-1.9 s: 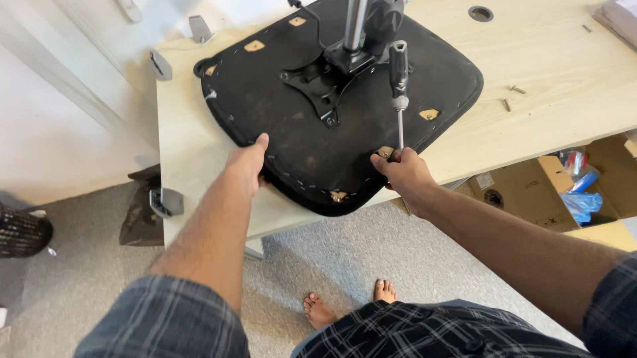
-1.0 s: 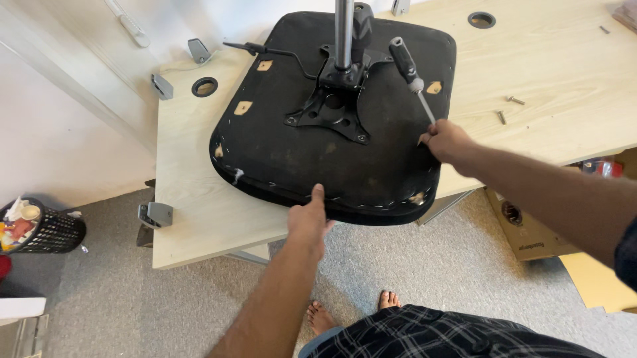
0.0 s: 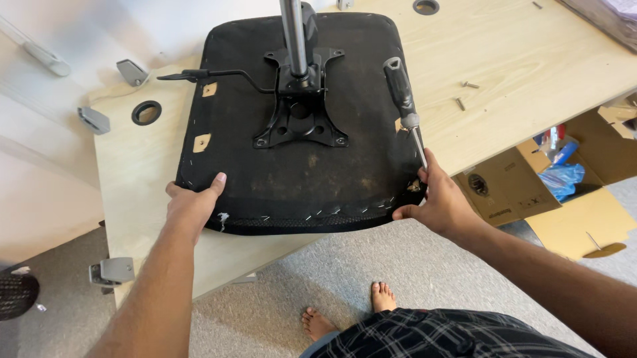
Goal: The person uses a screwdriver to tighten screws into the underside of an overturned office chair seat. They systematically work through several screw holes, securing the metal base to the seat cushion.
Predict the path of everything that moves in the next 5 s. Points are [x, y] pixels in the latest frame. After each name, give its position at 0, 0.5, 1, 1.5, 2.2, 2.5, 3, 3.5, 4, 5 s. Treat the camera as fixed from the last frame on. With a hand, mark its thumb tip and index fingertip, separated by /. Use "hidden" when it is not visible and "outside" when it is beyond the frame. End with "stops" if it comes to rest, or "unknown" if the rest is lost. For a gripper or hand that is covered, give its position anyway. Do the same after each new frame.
black and grey screwdriver handle: [400, 91] [403, 86] [383, 58] [371, 71] hidden hidden hidden hidden [392, 61] [333, 47]
silver screwdriver shaft: [420, 151] [426, 146] [417, 112] [410, 115] [347, 81] [343, 86] [343, 87] [351, 72] [423, 123] [352, 80]
left hand: [225, 179]/[171, 188] [229, 185]/[193, 202] [238, 203]/[204, 228] [258, 201]/[203, 172] [292, 165]/[255, 145] [290, 168]/[255, 144] [284, 164]/[259, 143] [271, 160]/[251, 137] [270, 160]/[248, 141] [258, 148]/[260, 143]
right hand: [388, 218]/[428, 146] [401, 214]/[423, 143] [411, 170]/[422, 106] [413, 161]/[415, 109] [346, 109]/[358, 101] [339, 114]/[342, 96] [339, 113]/[341, 98] [350, 91]/[357, 99] [414, 139]/[421, 156] [343, 111]/[359, 106]

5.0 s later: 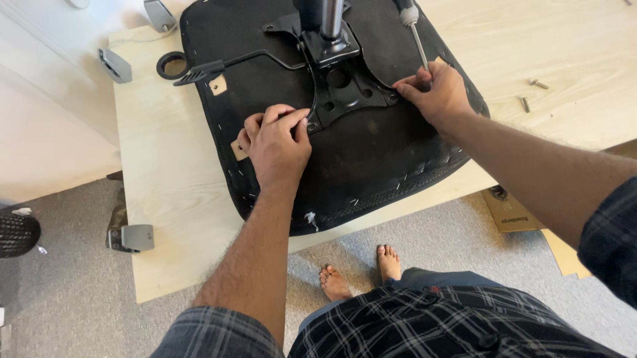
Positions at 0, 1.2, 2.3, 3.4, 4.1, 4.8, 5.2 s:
black and grey screwdriver handle: [405, 8] [426, 117] [275, 196] [207, 260] [198, 256] [206, 211] [220, 191]
silver screwdriver shaft: [421, 52] [514, 165] [414, 158] [367, 187] [363, 189] [366, 162] [374, 151]
metal screw: [525, 103] [525, 103] [523, 83] [394, 97] [388, 101] [389, 104] [397, 95]
left hand: [305, 124]/[307, 118] [439, 80]/[415, 70] [204, 209]/[217, 174] [104, 308]/[134, 253] [94, 297]/[126, 245] [111, 232]/[144, 196] [130, 202]/[160, 174]
right hand: [402, 88]/[424, 85] [489, 188]/[522, 195] [516, 88]/[520, 78] [400, 97]/[393, 88] [390, 100]/[410, 85] [392, 103]/[408, 91] [401, 97]/[406, 89]

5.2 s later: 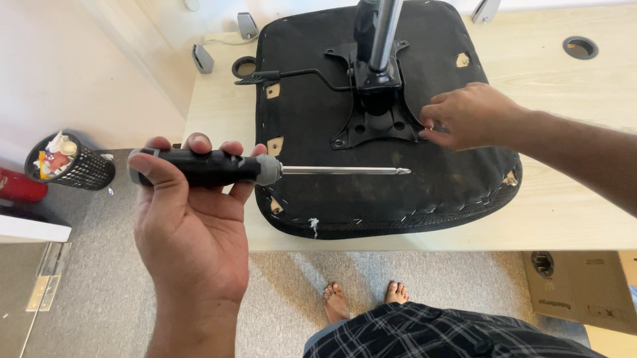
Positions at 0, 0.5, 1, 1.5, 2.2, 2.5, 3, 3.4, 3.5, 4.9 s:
black and grey screwdriver handle: [206, 168] [220, 158] [225, 155] [211, 161] [212, 164] [213, 164] [211, 166] [214, 164] [216, 163] [324, 154]
silver screwdriver shaft: [346, 170] [356, 166] [359, 167] [348, 169] [348, 174] [350, 175] [349, 176] [352, 175] [353, 175] [382, 166]
left hand: [133, 157]/[168, 144] [154, 140]/[182, 130] [159, 138]/[186, 128] [141, 146]/[173, 133] [140, 151]/[171, 138] [144, 149]/[174, 136] [140, 152]/[173, 139] [145, 150]/[177, 136] [147, 147]/[178, 135] [269, 129]/[295, 127]
right hand: [426, 133]/[434, 127] [421, 136]/[452, 141] [430, 133]/[433, 130] [421, 136]/[434, 124] [425, 137]/[456, 138] [428, 138]/[449, 137] [423, 139]/[451, 138] [435, 138]/[445, 137] [436, 140]/[445, 133] [384, 174]/[388, 190]

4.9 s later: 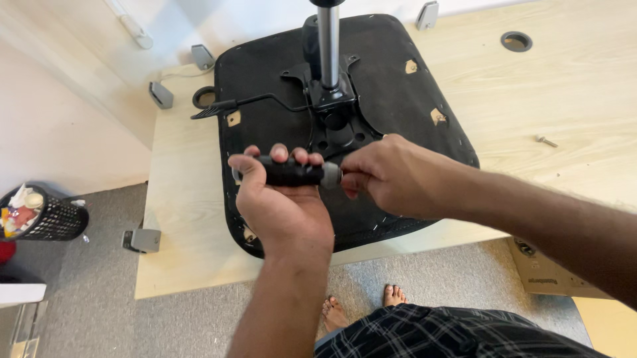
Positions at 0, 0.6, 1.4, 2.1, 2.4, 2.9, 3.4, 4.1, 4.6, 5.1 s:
black and grey screwdriver handle: [288, 172] [175, 182] [305, 153] [321, 149] [304, 155] [299, 152] [303, 155] [403, 38] [414, 47] [410, 52]
silver screwdriver shaft: [344, 176] [450, 142] [482, 120] [456, 120] [426, 144] [412, 153] [405, 153] [397, 102] stops
left hand: [231, 156]/[256, 150] [142, 176]/[152, 177] [276, 145]/[261, 140] [294, 144]/[281, 138] [277, 147]/[264, 138] [276, 145]/[261, 133] [282, 150]/[267, 136] outside/[400, 8] outside/[408, 14] outside/[406, 7]
right hand: [348, 183]/[355, 197] [456, 142]/[439, 149] [536, 108]/[545, 97] [504, 113]/[505, 107] [479, 145]/[456, 140] [474, 150]/[473, 175] [466, 157]/[459, 178] [402, 123]/[395, 123] [409, 117]/[392, 120] [401, 122]/[392, 126]

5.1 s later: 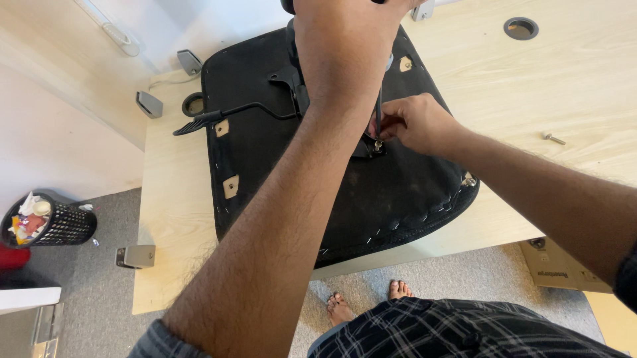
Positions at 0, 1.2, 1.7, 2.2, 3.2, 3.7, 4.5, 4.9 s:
black and grey screwdriver handle: [389, 60] [406, 7] [409, 28] [410, 34] [403, 36] [384, 36] [401, 27] [397, 35]
silver screwdriver shaft: [378, 111] [384, 113] [387, 118] [384, 121] [381, 124] [381, 125] [380, 137] [381, 134]
left hand: outside/[382, 11] [449, 7]/outside [442, 62]/outside [408, 49]/outside [419, 69]/outside [393, 58]/outside [426, 53]/[390, 10] [416, 70]/outside
right hand: [390, 127]/[380, 132] [448, 2]/outside unknown

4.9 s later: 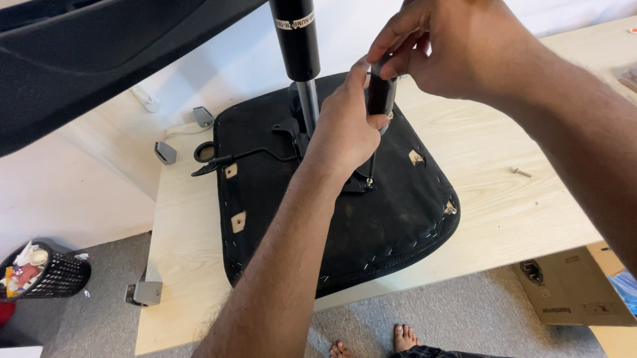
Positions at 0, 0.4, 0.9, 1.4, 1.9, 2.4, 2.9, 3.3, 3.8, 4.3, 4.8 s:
left hand: [397, 116]/[367, 58] [399, 105]/[368, 62] [414, 116]/[374, 62] [395, 107]/[369, 53] [397, 104]/[371, 62] [414, 115]/[367, 49] [407, 117]/[368, 40] [386, 108]/[374, 48] [389, 111]/[375, 53] [404, 119]/[373, 54] [399, 125]/[363, 62]
right hand: [396, 59]/[381, 52] [381, 69]/[387, 41] [393, 62]/[403, 54] [398, 65]/[378, 60] [386, 73]/[390, 48] [374, 84]/[394, 55] [399, 63]/[389, 55] [391, 70]/[383, 54] [378, 72]/[384, 53] [376, 77]/[391, 55] [373, 83]/[393, 62]

